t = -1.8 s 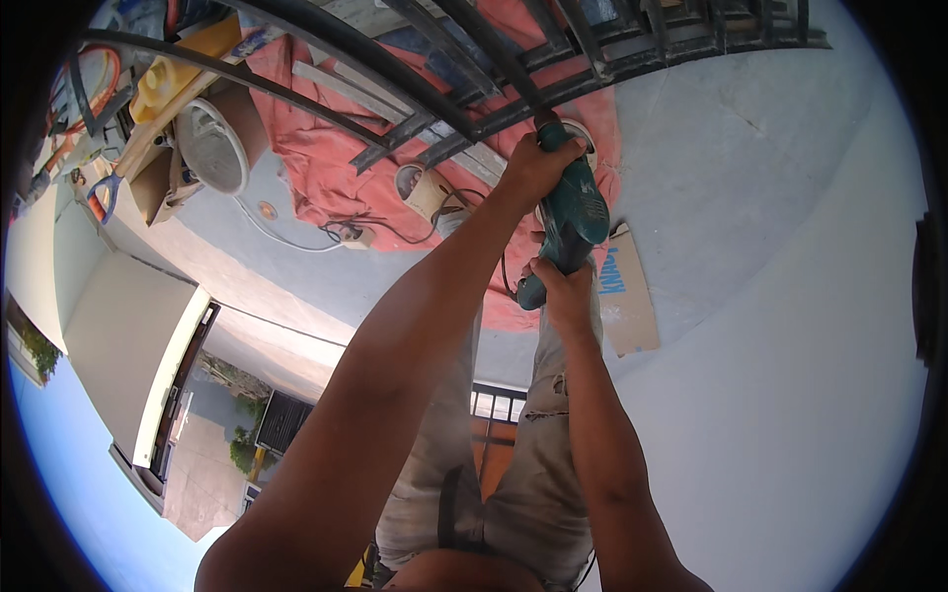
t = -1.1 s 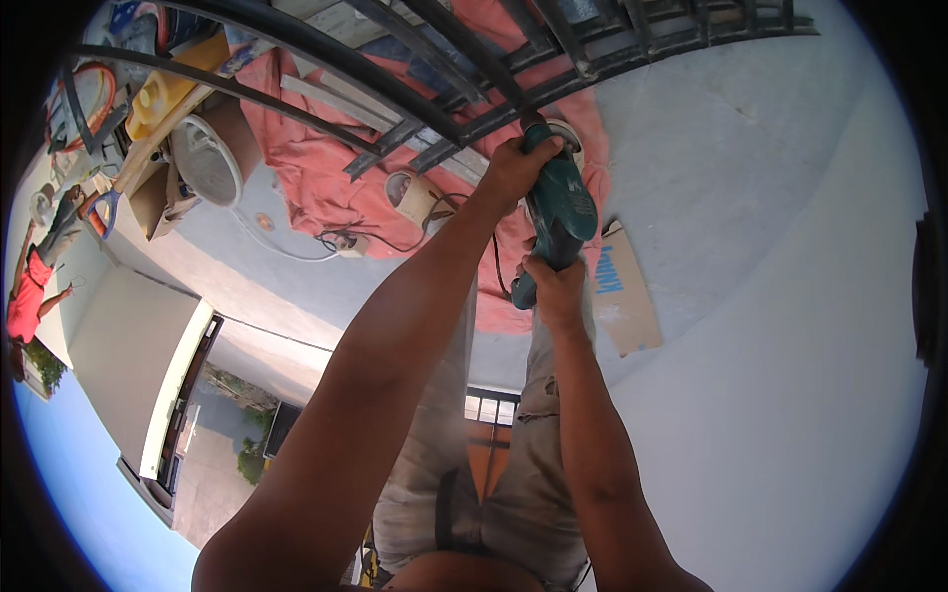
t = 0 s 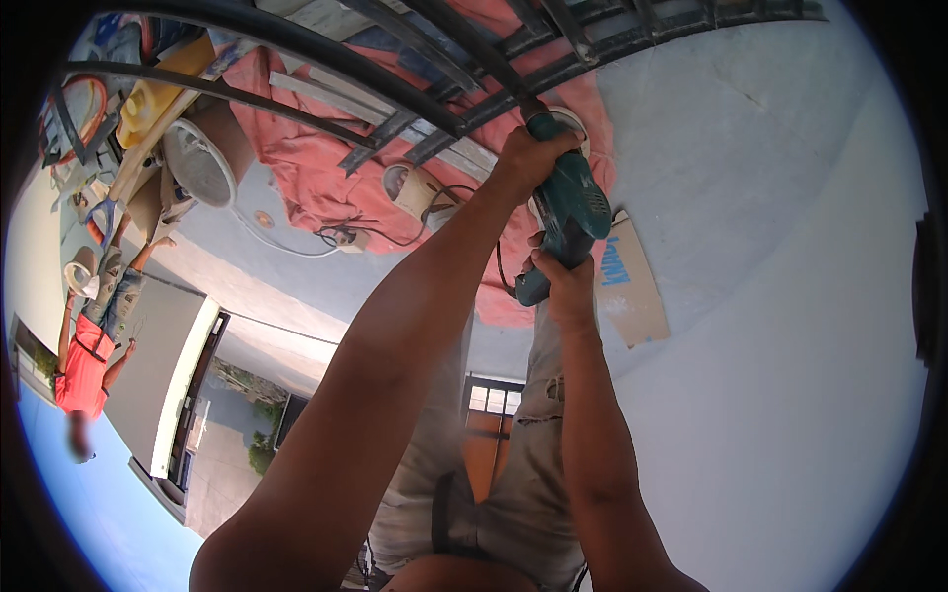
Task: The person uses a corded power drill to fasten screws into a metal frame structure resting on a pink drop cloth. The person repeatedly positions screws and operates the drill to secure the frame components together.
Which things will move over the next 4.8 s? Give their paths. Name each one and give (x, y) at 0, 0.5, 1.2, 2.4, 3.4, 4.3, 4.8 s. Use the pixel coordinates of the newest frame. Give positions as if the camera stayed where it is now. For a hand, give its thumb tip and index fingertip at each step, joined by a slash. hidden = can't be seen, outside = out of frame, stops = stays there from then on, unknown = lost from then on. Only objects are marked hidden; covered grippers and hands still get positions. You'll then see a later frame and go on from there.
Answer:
teal corded power drill: (569, 204) (581, 214) (626, 351) (553, 412) (657, 189) (618, 161) (638, 166)
left hand: (581, 138)/(568, 146) (595, 151)/(575, 158) (465, 203)/(474, 204) (491, 304)/(520, 307) (635, 103)/(637, 117) (602, 83)/(609, 97) (615, 84)/(617, 97)
right hand: (537, 256)/(537, 239) (545, 276)/(550, 246) (652, 451)/(612, 390) (534, 499)/(546, 452) (663, 272)/(672, 224) (629, 226)/(638, 191) (620, 231)/(622, 209)

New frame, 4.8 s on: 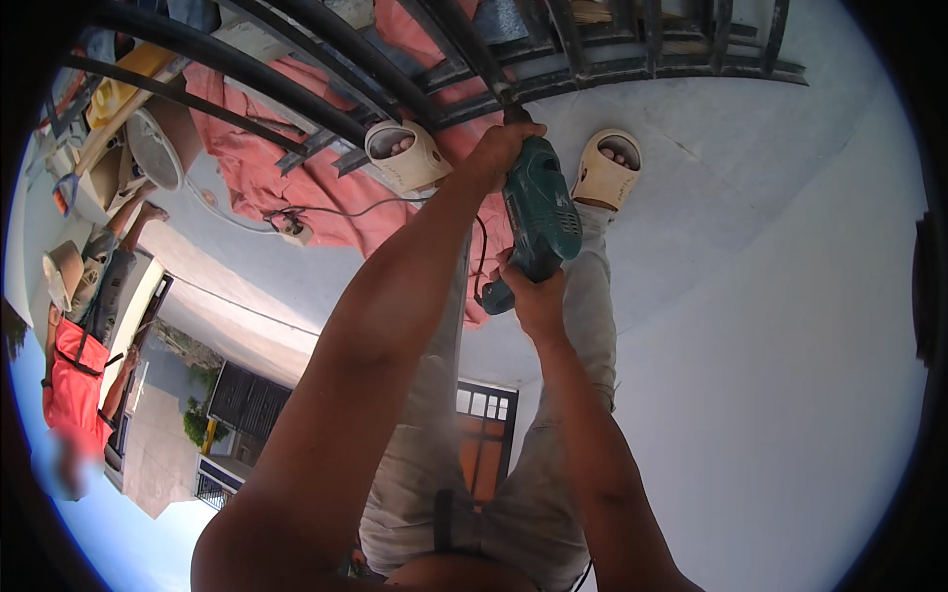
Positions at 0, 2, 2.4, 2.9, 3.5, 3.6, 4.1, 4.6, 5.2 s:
teal corded power drill: (538, 207) (558, 362) (604, 348) (538, 267) (500, 178) (501, 178) (494, 177) (498, 178) (519, 241)
left hand: (533, 124)/(536, 136) (374, 224)/(378, 233) (164, 213)/(190, 213) (467, 164)/(488, 188) (488, 99)/(499, 115) (489, 96)/(498, 112) (499, 101)/(499, 117) (497, 106)/(500, 120) (459, 136)/(483, 146)
right hand: (508, 267)/(515, 246) (594, 476)/(555, 405) (612, 462)/(591, 388) (513, 367)/(527, 323) (507, 254)/(525, 194) (509, 251)/(527, 190) (487, 242)/(503, 207) (490, 248)/(511, 196) (514, 337)/(529, 288)

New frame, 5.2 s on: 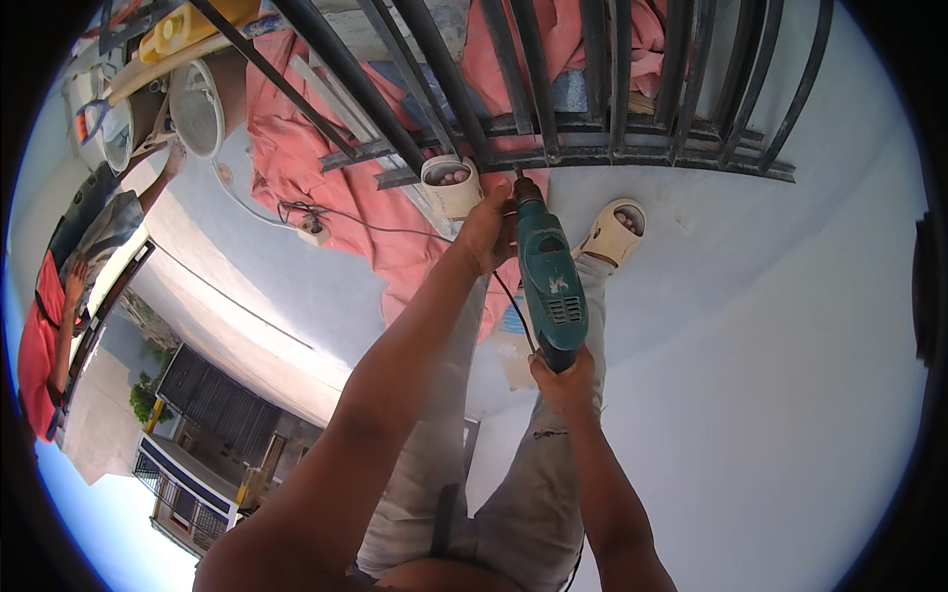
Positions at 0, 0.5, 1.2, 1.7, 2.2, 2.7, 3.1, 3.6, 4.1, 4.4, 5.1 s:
teal corded power drill: (550, 281) (594, 362) (577, 388) (611, 386) (600, 395) (616, 312) (619, 252) (610, 247) stops
left hand: (514, 184)/(531, 196) (481, 216)/(492, 221) (443, 262)/(453, 262) (212, 190)/(238, 192) (496, 312)/(509, 283) (612, 223)/(613, 242) (631, 178)/(628, 196) (627, 173)/(625, 194) (639, 197)/(625, 208) stops
right hand: (533, 360)/(550, 321) (589, 457)/(582, 400) (592, 480)/(573, 422) (612, 482)/(593, 421) (605, 482)/(578, 424) (581, 385)/(592, 354) (582, 306)/(592, 284) (580, 302)/(591, 284) (566, 299)/(573, 277) (573, 302)/(582, 279) (572, 294)/(578, 283)

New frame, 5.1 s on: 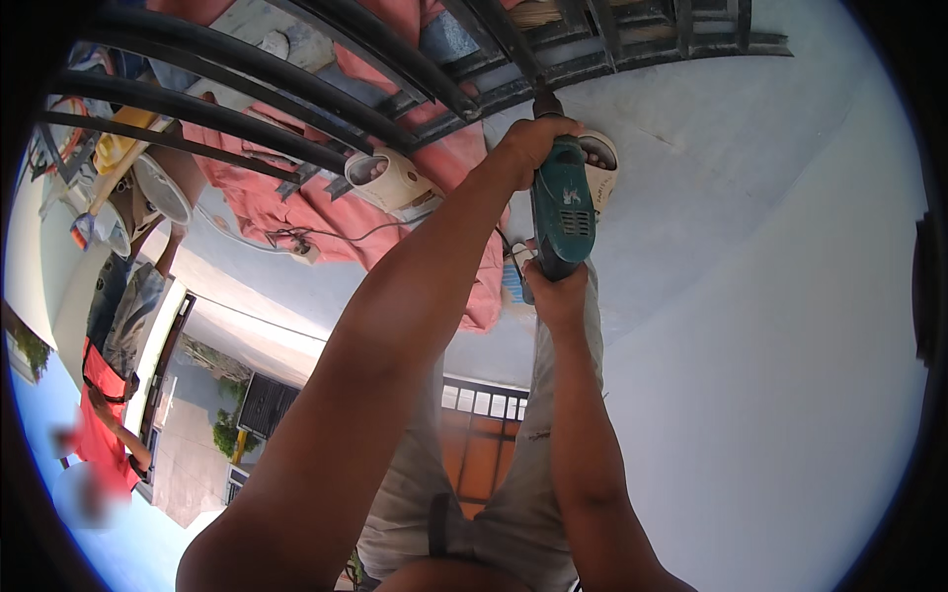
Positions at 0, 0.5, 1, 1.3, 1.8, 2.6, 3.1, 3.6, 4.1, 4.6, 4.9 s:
teal corded power drill: (563, 198) (563, 205) (613, 356) (655, 413) (643, 442) (599, 418) (618, 335) (659, 191) (644, 181) stops
left hand: (582, 126)/(575, 141) (586, 132)/(576, 146) (495, 155)/(523, 167) (487, 219)/(499, 223) (441, 259)/(456, 258) (174, 295)/(189, 292) (468, 193)/(488, 214) (654, 102)/(649, 118) (640, 96)/(634, 111) stops
right hand: (533, 260)/(540, 246) (522, 273)/(531, 244) (592, 465)/(586, 393) (646, 516)/(628, 447) (659, 544)/(632, 467) (633, 574)/(602, 464) (586, 455)/(594, 388) (644, 276)/(657, 242) (637, 265)/(655, 214) (639, 269)/(661, 209) (641, 268)/(663, 207)

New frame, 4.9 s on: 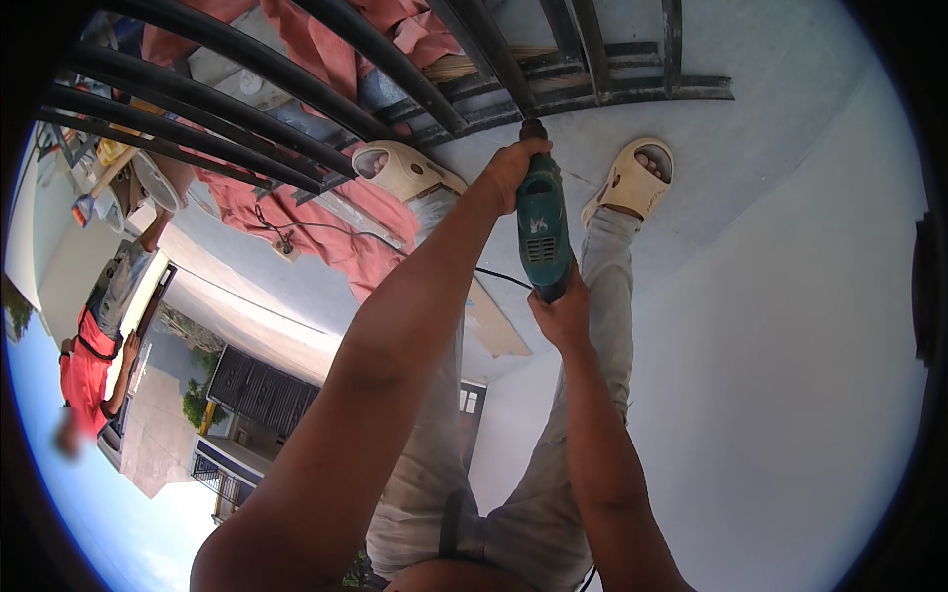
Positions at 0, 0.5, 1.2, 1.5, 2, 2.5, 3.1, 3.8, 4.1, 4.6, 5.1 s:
teal corded power drill: (542, 222) (539, 221) (549, 247) (585, 321) (593, 345) (639, 340) (593, 336) (630, 252) (628, 221) (623, 219) (622, 215)
left hand: (549, 143)/(547, 155) (559, 155)/(545, 162) (539, 154)/(540, 171) (488, 168)/(501, 177) (470, 200)/(473, 209) (171, 241)/(185, 234) (474, 290)/(478, 268) (653, 171)/(639, 195) (652, 142)/(640, 160) (650, 140)/(634, 159) (650, 141)/(633, 158)
right hand: (534, 294)/(561, 242) (524, 287)/(550, 242) (529, 331)/(550, 284) (572, 423)/(570, 363) (599, 446)/(579, 380) (639, 445)/(626, 371) (631, 434)/(568, 378) (589, 328)/(600, 290) (589, 289)/(595, 256) (581, 278)/(591, 239) (579, 276)/(590, 238)

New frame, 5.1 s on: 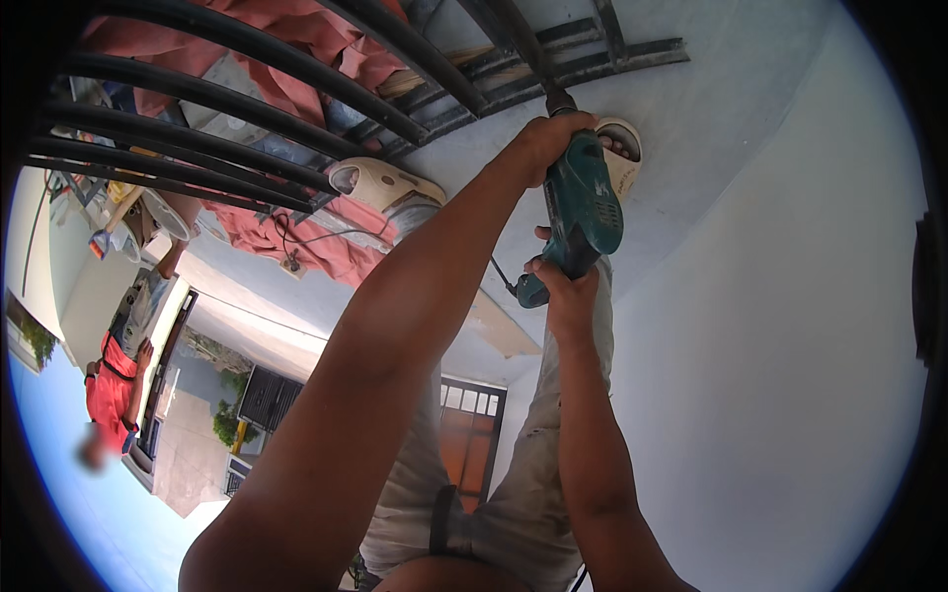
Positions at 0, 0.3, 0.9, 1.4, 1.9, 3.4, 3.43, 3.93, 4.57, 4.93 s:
teal corded power drill: (581, 200) (574, 199) (577, 205) (586, 315) (580, 343) (583, 343) (574, 338) (545, 342) (628, 245) (638, 194)
left hand: (599, 119)/(590, 140) (593, 121)/(582, 139) (598, 130)/(585, 145) (491, 144)/(506, 152) (456, 196)/(462, 199) (245, 258)/(257, 269) (277, 246)/(288, 254) (509, 234)/(535, 254) (622, 134)/(629, 160) (644, 99)/(642, 125)
right hand: (540, 266)/(552, 227) (531, 258)/(540, 228) (533, 267)/(548, 232) (578, 418)/(567, 355) (586, 449)/(563, 378) (575, 438)/(575, 373) (562, 435)/(566, 374) (524, 437)/(537, 413) (588, 337)/(594, 309) (601, 260)/(608, 235)

